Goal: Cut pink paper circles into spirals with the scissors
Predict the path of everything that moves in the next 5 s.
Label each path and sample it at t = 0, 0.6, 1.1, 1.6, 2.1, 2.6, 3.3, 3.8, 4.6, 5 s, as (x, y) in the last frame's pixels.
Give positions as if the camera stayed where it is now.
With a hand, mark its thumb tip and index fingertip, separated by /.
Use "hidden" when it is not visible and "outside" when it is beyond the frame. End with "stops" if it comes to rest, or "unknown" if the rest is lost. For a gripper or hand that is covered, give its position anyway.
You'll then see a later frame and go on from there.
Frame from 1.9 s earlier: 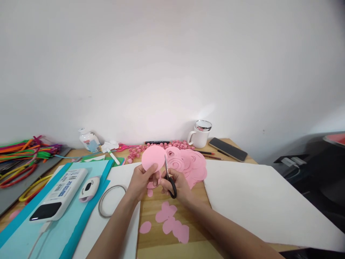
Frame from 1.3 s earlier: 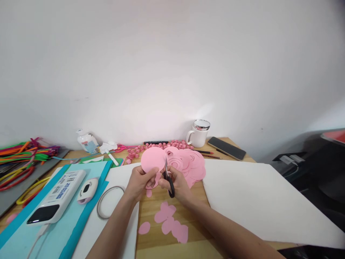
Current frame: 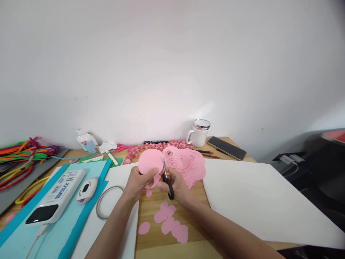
left hand: (159, 169)/(149, 182) (156, 164)/(152, 177) (161, 170)/(149, 184) (160, 171)/(149, 184) (158, 169)/(148, 179) stops

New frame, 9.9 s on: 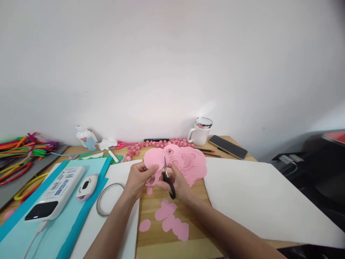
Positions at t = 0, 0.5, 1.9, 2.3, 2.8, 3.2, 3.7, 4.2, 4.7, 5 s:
right hand: (154, 186)/(162, 170) (155, 184)/(160, 170) (155, 182)/(160, 178) (155, 184)/(160, 180) (155, 183)/(162, 178) (157, 181)/(162, 179) (155, 184)/(160, 180) (156, 184)/(162, 176) (156, 181)/(162, 178) (155, 183)/(161, 181)

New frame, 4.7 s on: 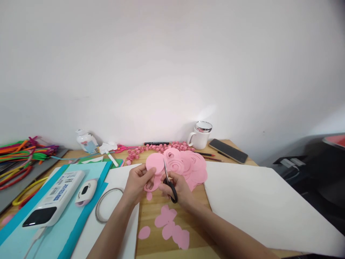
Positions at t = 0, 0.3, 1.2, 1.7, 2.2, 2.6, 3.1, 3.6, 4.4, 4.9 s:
right hand: (157, 186)/(163, 183) (155, 189)/(161, 186) (155, 192)/(162, 182) (156, 188)/(161, 183) (155, 187)/(161, 187) (153, 194)/(159, 185) (154, 190)/(160, 184) (155, 188)/(161, 186) (155, 191)/(161, 181) (156, 187)/(162, 183)

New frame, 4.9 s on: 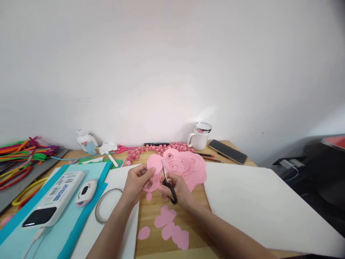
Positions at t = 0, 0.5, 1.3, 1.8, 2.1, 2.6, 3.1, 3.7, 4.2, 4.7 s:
right hand: (156, 188)/(161, 184) (153, 193)/(159, 189) (156, 188)/(160, 184) (154, 192)/(160, 189) (154, 194)/(159, 184) (155, 190)/(160, 184) (154, 191)/(160, 188) (153, 198)/(159, 184) (154, 194)/(161, 187) (153, 194)/(160, 190)

